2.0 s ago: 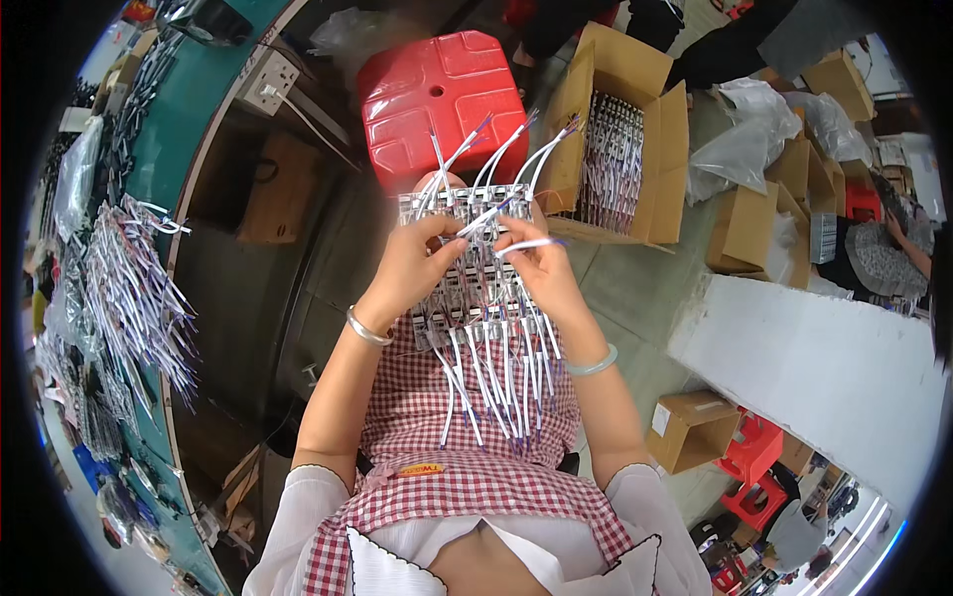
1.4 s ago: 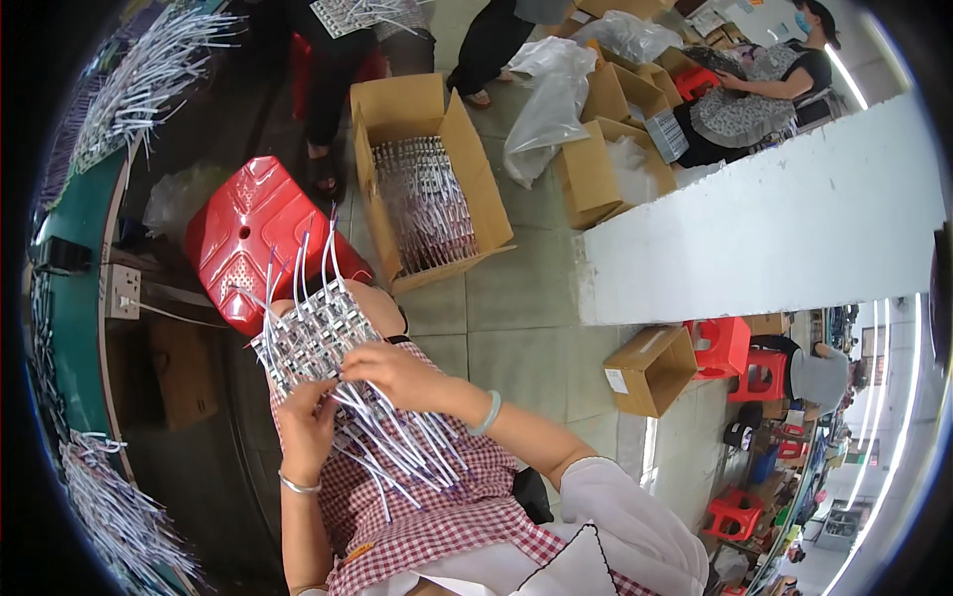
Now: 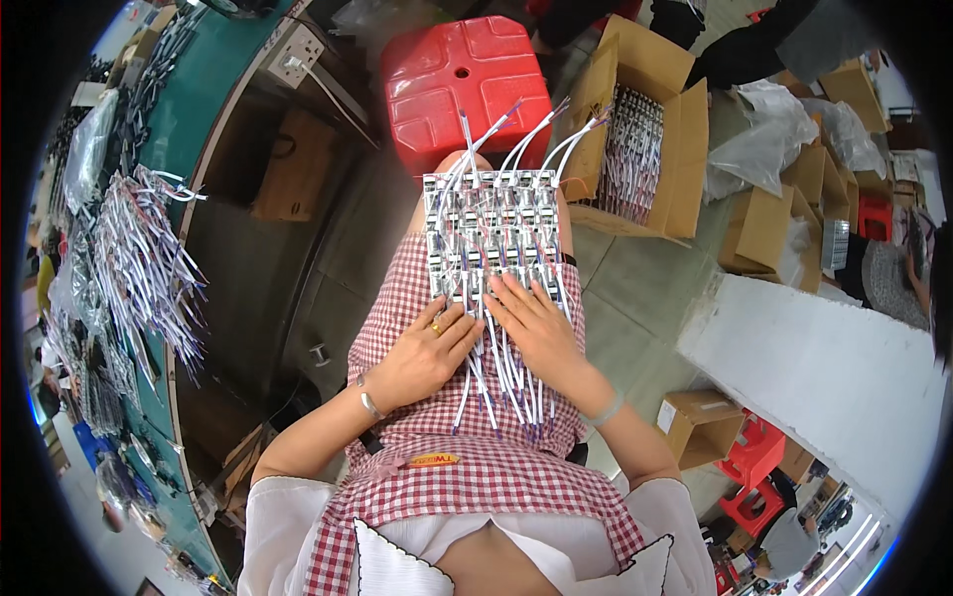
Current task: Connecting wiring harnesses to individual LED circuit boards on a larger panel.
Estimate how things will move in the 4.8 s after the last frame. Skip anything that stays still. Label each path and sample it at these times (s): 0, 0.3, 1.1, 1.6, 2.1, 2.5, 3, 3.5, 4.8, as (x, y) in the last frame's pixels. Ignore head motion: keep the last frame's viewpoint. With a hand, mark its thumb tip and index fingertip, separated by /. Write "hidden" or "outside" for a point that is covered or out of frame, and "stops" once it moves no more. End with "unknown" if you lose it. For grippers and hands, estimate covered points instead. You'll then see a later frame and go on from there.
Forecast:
left hand: (454, 349)/(476, 318) (411, 245)/(414, 228) (445, 305)/(453, 292) (435, 217)/(438, 191) (488, 192)/(482, 176) (475, 273)/(484, 248) (449, 265)/(474, 247) (469, 182)/(465, 168) (452, 294)/(471, 262)
right hand: (512, 324)/(490, 295) (589, 217)/(589, 189) (565, 209)/(560, 183) (543, 185)/(550, 147) (549, 260)/(538, 239) (555, 299)/(539, 263) (597, 245)/(581, 221) (503, 188)/(495, 169) (529, 253)/(515, 229)

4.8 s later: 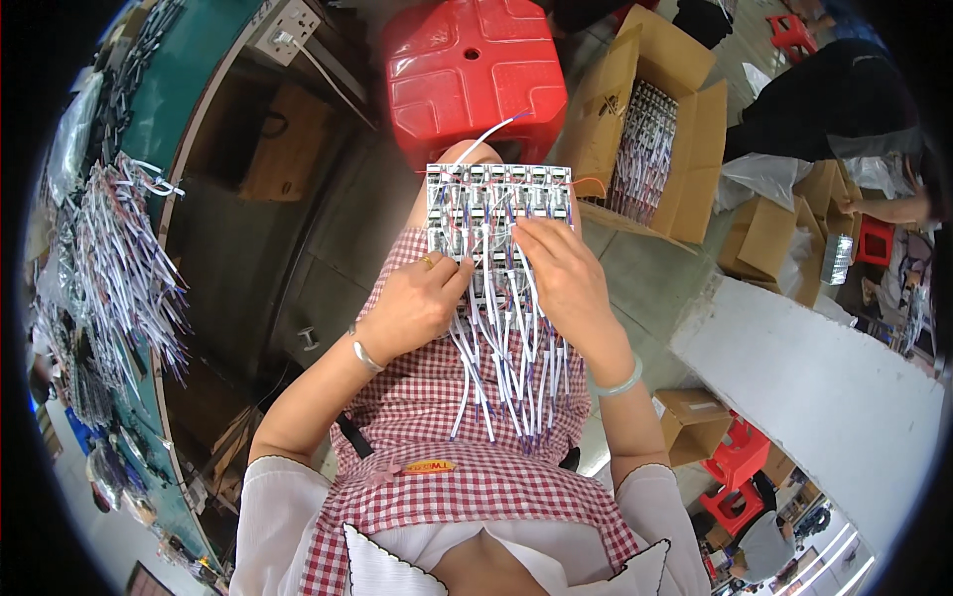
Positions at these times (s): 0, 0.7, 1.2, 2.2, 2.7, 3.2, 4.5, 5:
LED circuit panel with white wires: (499, 243) (499, 242) (498, 244) (490, 238) (479, 235) (538, 254) (135, 225) (126, 236)
left hand: (449, 294)/(472, 262) (450, 293)/(473, 263) (458, 153)/(452, 144) (427, 277)/(444, 251) (415, 241)/(413, 225) (515, 288)/(514, 260) (112, 272)/(114, 256) (101, 295)/(105, 281)
right hand: (534, 256)/(521, 230) (505, 295)/(510, 253) (508, 304)/(513, 258) (498, 271)/(541, 218) (510, 267)/(556, 229) (583, 276)/(588, 254) (154, 252)/(144, 235) (512, 191)/(493, 202)

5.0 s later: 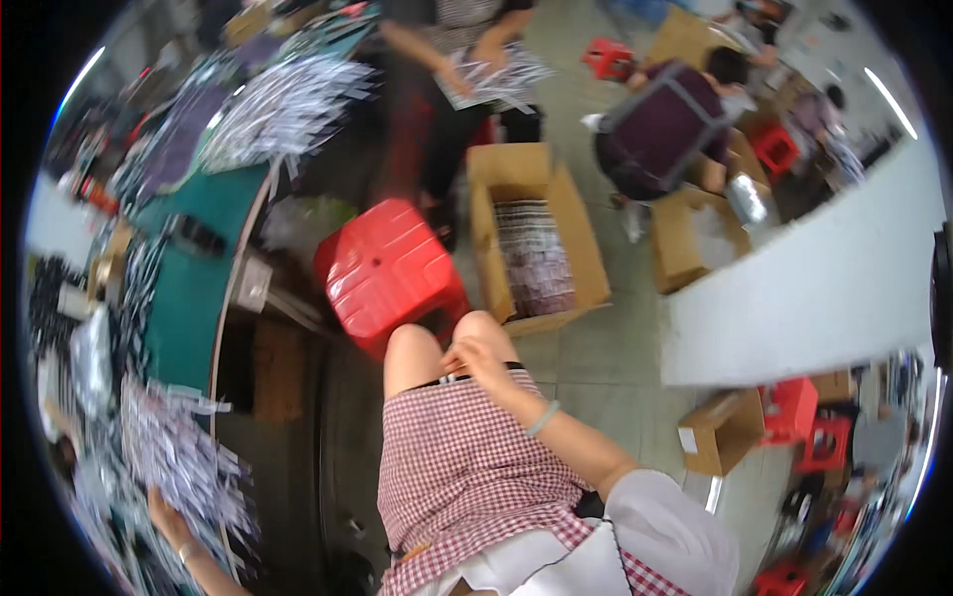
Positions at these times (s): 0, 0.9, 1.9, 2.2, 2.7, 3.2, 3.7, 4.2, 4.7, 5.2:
LED circuit panel with white wires: (167, 443) (183, 399) (164, 425) stops
LED circuit panel with white wires: hidden hidden hidden hidden hidden (494, 277) (533, 253) (475, 385) (477, 403) (474, 401)
left hand: (153, 487)/(153, 478) (179, 463)/(183, 460) (422, 420)/(425, 402) (413, 418)/(417, 401) (412, 409)/(411, 397) (414, 396)/(417, 383) (425, 392)/(427, 379) (392, 359)/(430, 353) (447, 457)/(427, 427) (414, 411)/(426, 394)
right hand: (457, 344)/(449, 357) (506, 326)/(500, 341) (538, 285)/(537, 284) (500, 302)/(502, 300) (499, 317)/(501, 315) (499, 304)/(499, 302) (526, 275)/(538, 276) (528, 430)/(539, 430) (533, 391)/(530, 387) (530, 383)/(517, 378)

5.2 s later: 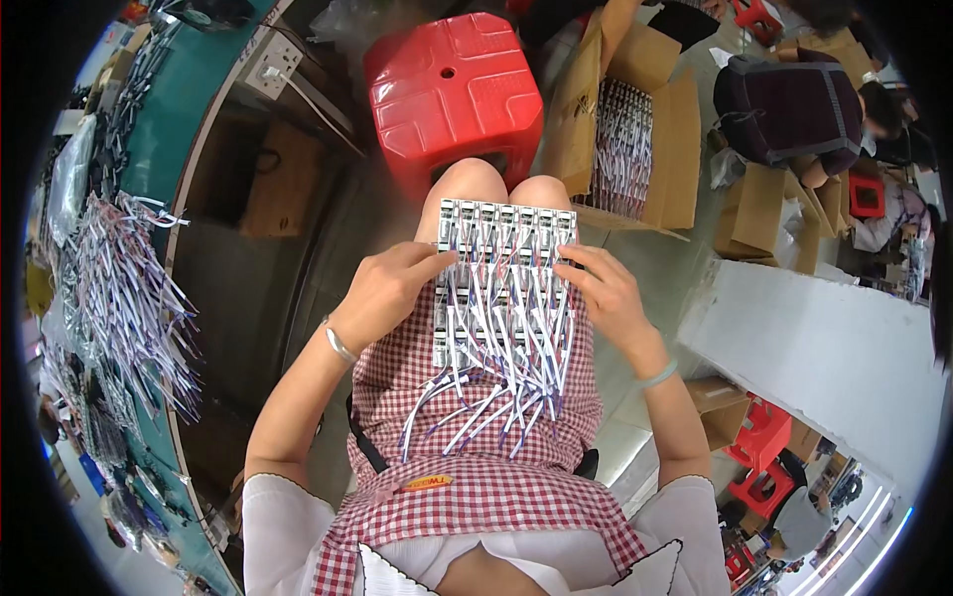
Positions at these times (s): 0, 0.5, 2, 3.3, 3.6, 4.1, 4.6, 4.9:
left hand: (424, 272)/(447, 254) (433, 298)/(444, 288) (461, 307)/(479, 287) (462, 275)/(485, 252) (472, 292)/(486, 279) (489, 193)/(490, 183) (444, 191)/(444, 167) (410, 275)/(424, 258)
right hand: (578, 280)/(566, 268) (575, 288)/(571, 284) (554, 300)/(544, 293) (545, 218)/(541, 212) (538, 194)/(538, 186) (547, 241)/(554, 210) (527, 273)/(515, 267) (514, 212)/(518, 200)

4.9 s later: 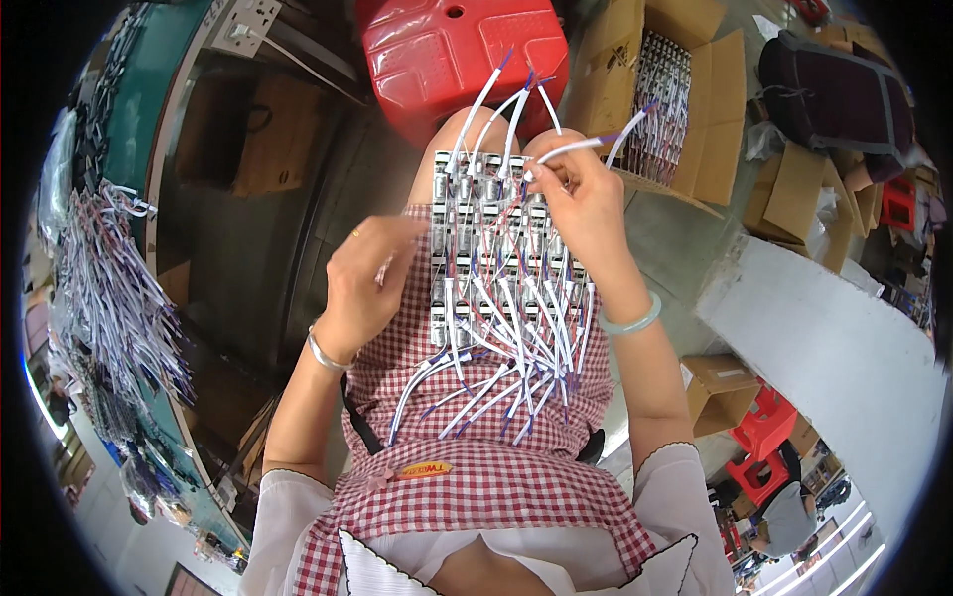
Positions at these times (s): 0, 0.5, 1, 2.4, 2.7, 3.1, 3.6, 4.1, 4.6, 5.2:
left hand: (408, 245)/(422, 227) (429, 323)/(457, 308) (447, 233)/(447, 220) (475, 249)/(482, 239) (473, 204)/(468, 197) (463, 197)/(454, 178) (499, 265)/(509, 253) (516, 266)/(528, 253) (526, 289)/(535, 278) (528, 197)/(520, 192)
right hand: (531, 173)/(536, 160) (533, 172)/(550, 132) (562, 298)/(539, 286) (540, 222)/(567, 190) (588, 255)/(602, 234) (597, 273)/(596, 261) (582, 301)/(571, 293) (573, 314)/(572, 301) (581, 302)/(580, 289) (570, 304)/(568, 295)

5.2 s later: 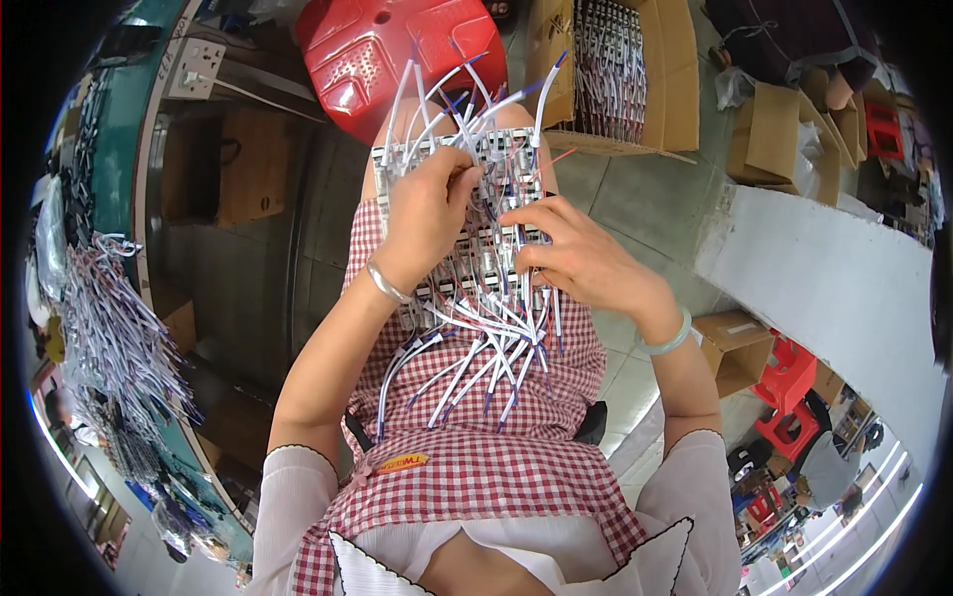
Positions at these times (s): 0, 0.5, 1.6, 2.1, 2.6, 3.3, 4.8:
LED circuit panel with white wires: (465, 226) (461, 222) (463, 223) (465, 222) (492, 217) (451, 244) (469, 233)
left hand: (477, 175)/(468, 172) (518, 305)/(525, 293) (499, 152)/(502, 149) (511, 278)/(530, 262) (520, 124)/(513, 105) (401, 207)/(405, 181) (416, 212)/(408, 212)
right hand: (539, 274)/(533, 264) (560, 266)/(547, 260) (525, 168)/(524, 158) (550, 204)/(554, 175) (564, 209)/(564, 184) (584, 232)/(591, 201) (537, 297)/(507, 287)

